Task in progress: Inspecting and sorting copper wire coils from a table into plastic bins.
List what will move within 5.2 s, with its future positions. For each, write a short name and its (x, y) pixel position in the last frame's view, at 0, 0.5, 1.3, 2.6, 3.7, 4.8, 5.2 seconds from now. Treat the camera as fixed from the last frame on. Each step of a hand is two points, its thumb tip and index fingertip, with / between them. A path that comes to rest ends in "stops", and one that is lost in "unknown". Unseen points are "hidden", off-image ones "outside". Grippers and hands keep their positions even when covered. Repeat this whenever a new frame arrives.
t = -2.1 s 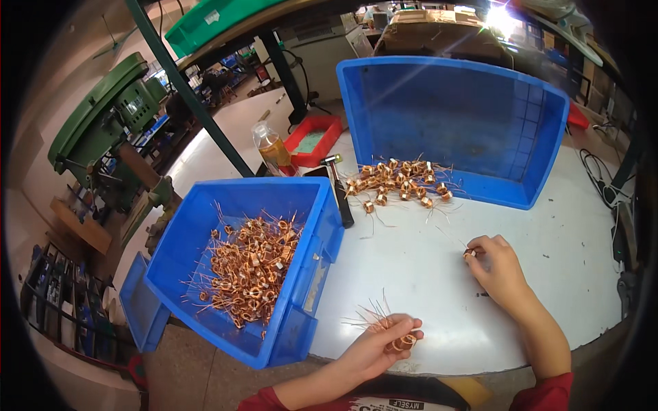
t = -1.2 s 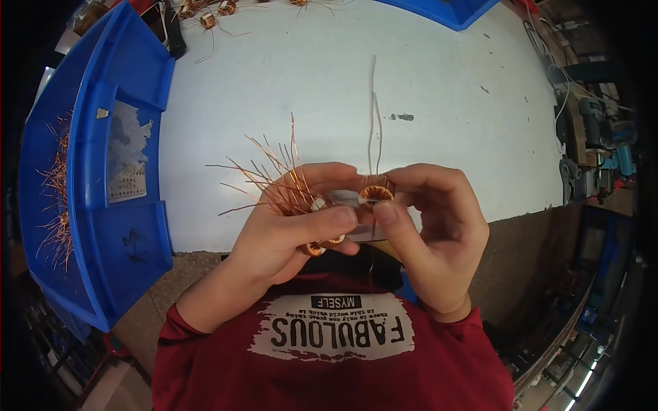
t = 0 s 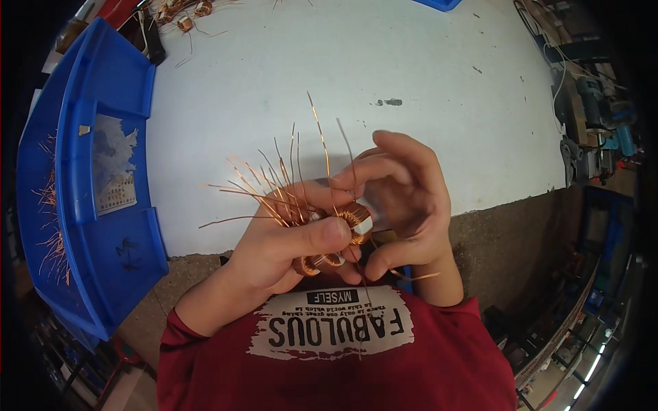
bunch of copper wire coils: (314, 250) (325, 236) (315, 260) (246, 250) (290, 199) (270, 227) (164, 235)
copper wire coil: (354, 222) (354, 199) (355, 227) (274, 228) hidden hidden hidden
left hand: (333, 228)/(347, 197) (346, 198)/(355, 178) (347, 232)/(353, 215) (265, 233)/(270, 201) (330, 202)/(328, 177) (291, 226)/(277, 229) (168, 206)/(181, 214)
right hand: (354, 266)/(376, 132) (370, 207)/(427, 117) (347, 271)/(381, 116) (544, 186)/(537, 189) (496, 167)/(474, 173) (325, 28)/(328, 34) outside

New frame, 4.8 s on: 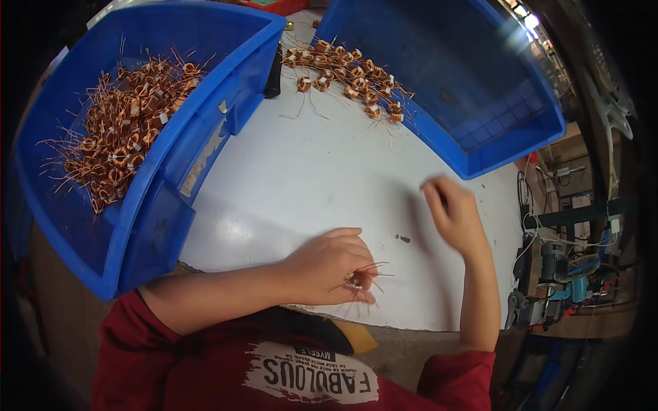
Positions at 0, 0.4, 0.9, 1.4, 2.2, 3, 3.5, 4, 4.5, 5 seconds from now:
bunch of copper wire coils: (356, 279) (325, 253) (331, 282) (357, 271) (394, 279) hidden hidden hidden hidden hidden
copper wire coil: (396, 117) (397, 113) (412, 160) (437, 246) (410, 280) (427, 284) (411, 286) (373, 273) (359, 296) (376, 299)
left hand: (369, 284)/(364, 282) (363, 243)/(357, 250) (360, 257)/(363, 265) (381, 243)/(384, 253) (418, 263)/(418, 255) unknown
right hand: (431, 191)/(428, 192) (399, 123)/(398, 111) (421, 164)/(418, 152) (441, 252)/(450, 239) (444, 276)/(457, 263) (458, 299)/(475, 291) (460, 296)/(475, 286) (433, 285)/(447, 274) (403, 307)/(429, 251) (411, 311)/(452, 259)

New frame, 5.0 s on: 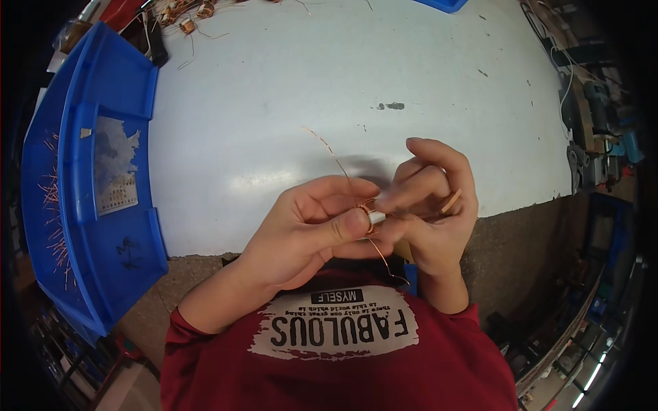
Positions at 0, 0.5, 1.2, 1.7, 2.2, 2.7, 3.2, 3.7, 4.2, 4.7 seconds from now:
copper wire coil: (369, 217) (366, 229) (388, 225) (404, 236) (388, 235) (374, 217) (344, 217) (318, 218) (296, 219) (327, 222)
copper wire coil: outside outside outside outside outside outside outside (394, 191) (376, 211) (382, 227)
left hand: (360, 216)/(375, 190) (352, 231)/(375, 200) (383, 245)/(387, 210) (402, 255)/(400, 237) (393, 257)/(394, 238) (426, 250)/(425, 205) (328, 179)/(343, 215) (329, 203)/(335, 178) (330, 227)/(348, 183) (358, 235)/(378, 210)
right hand: (370, 258)/(417, 141) (363, 293)/(369, 151) (390, 256)/(382, 141) (417, 210)/(372, 207) (528, 181)/(513, 183) (587, 114)/(572, 120) outside (337, 236)/(358, 193) (352, 251)/(385, 145) (364, 302)/(394, 141)

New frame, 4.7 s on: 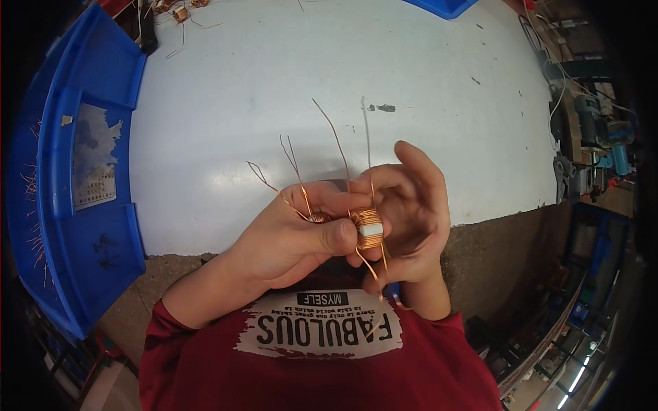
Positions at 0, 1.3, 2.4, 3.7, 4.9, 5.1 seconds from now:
copper wire coil: (320, 219) (311, 224) (291, 212) hidden hidden hidden
copper wire coil: (368, 228) (362, 230) (355, 205) hidden hidden hidden
copper wire coil: hidden hidden hidden (416, 16) (313, 174) (328, 188)
left hand: (356, 234)/(376, 209) (366, 239)/(376, 213) (324, 242)/(326, 199) (293, 115)/(322, 110) (285, 158)/(311, 147) (294, 166)/(317, 151)
right hand: (356, 308)/(399, 136) (379, 268)/(416, 125) (561, 168)/(558, 168) (446, 32)/(458, 26) (332, 251)/(368, 124) (328, 256)/(359, 117)

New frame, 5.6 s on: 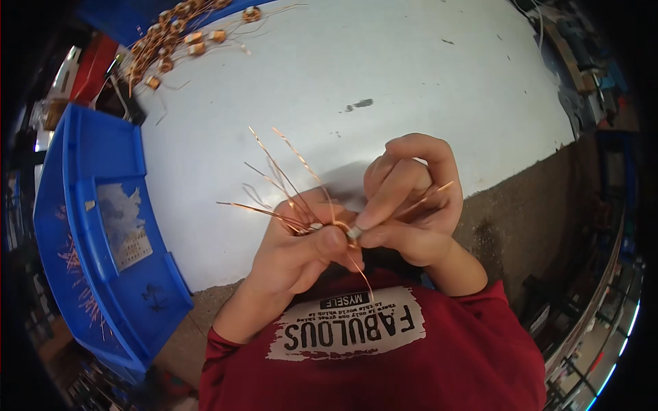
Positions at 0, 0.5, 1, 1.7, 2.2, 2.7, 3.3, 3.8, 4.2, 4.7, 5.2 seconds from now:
copper wire coil: hidden (303, 238) (304, 239) (320, 255) (293, 278) (246, 260) (211, 244) (214, 257) (220, 259) (246, 279) (259, 290)
copper wire coil: hidden (319, 226) (320, 231) (336, 248) hidden hidden hidden hidden hidden hidden hidden
copper wire coil: (347, 234) (351, 231) (354, 236) (376, 244) hidden hidden hidden hidden hidden hidden hidden
copper wire coil: (217, 36) (217, 36) (217, 36) (217, 36) (217, 36) (214, 33) (244, 20) (308, 32) (363, 13) (363, 201) (350, 227)
copper wire coil: (196, 48) (196, 48) (196, 48) (196, 48) (196, 48) (196, 48) (215, 45) (268, 47) (273, 43) stops
left hand: (341, 245)/(345, 217) (345, 241)/(355, 210) (358, 245)/(361, 217) (366, 256)/(363, 235) (335, 283)/(338, 239) (265, 219)/(259, 224) (175, 190)/(185, 193) (189, 211)/(196, 231) (191, 197)/(206, 237) (250, 226)/(271, 223) (279, 259)/(289, 218)
right hand: (368, 269)/(395, 147) (354, 265)/(357, 168) (378, 255)/(381, 159) (420, 183)/(404, 200) (496, 117)/(472, 137) (172, 24)/(184, 16) (225, 45)/(228, 37) (280, 55)/(281, 44) (323, 24)/(333, 18) (296, 243)/(296, 213) (318, 246)/(312, 219)

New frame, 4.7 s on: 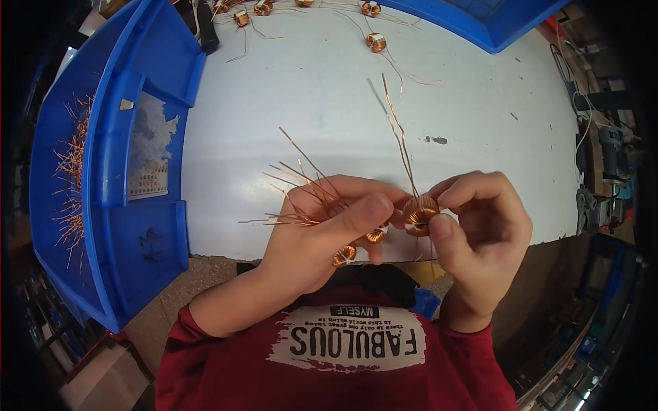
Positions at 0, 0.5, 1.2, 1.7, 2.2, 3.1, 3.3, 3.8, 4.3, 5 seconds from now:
copper wire coil: (342, 255) (357, 271) (395, 261) (393, 260) (395, 267) (397, 279) (400, 277) hidden hidden hidden
copper wire coil: (421, 216) (398, 237) (392, 244) (402, 247) (398, 252) (393, 249) (394, 240) (393, 291) (351, 262) (385, 211)
left hand: (381, 196)/(395, 202) (398, 240)/(412, 203) (420, 235)/(435, 205) (428, 240)/(435, 218) (428, 243)/(432, 221) (436, 249)/(437, 233) (440, 250)/(437, 228) (443, 292)/(444, 272) (410, 271)/(426, 223) (397, 221)/(411, 212)
right hand: (424, 229)/(446, 199) (425, 239)/(446, 211) (420, 268)/(450, 187) (456, 283)/(500, 174) (416, 297)/(458, 153) (430, 266)/(462, 188) (421, 253)/(433, 201) (458, 254)/(451, 257) (569, 212)/(558, 208) (514, 181)/(496, 182)

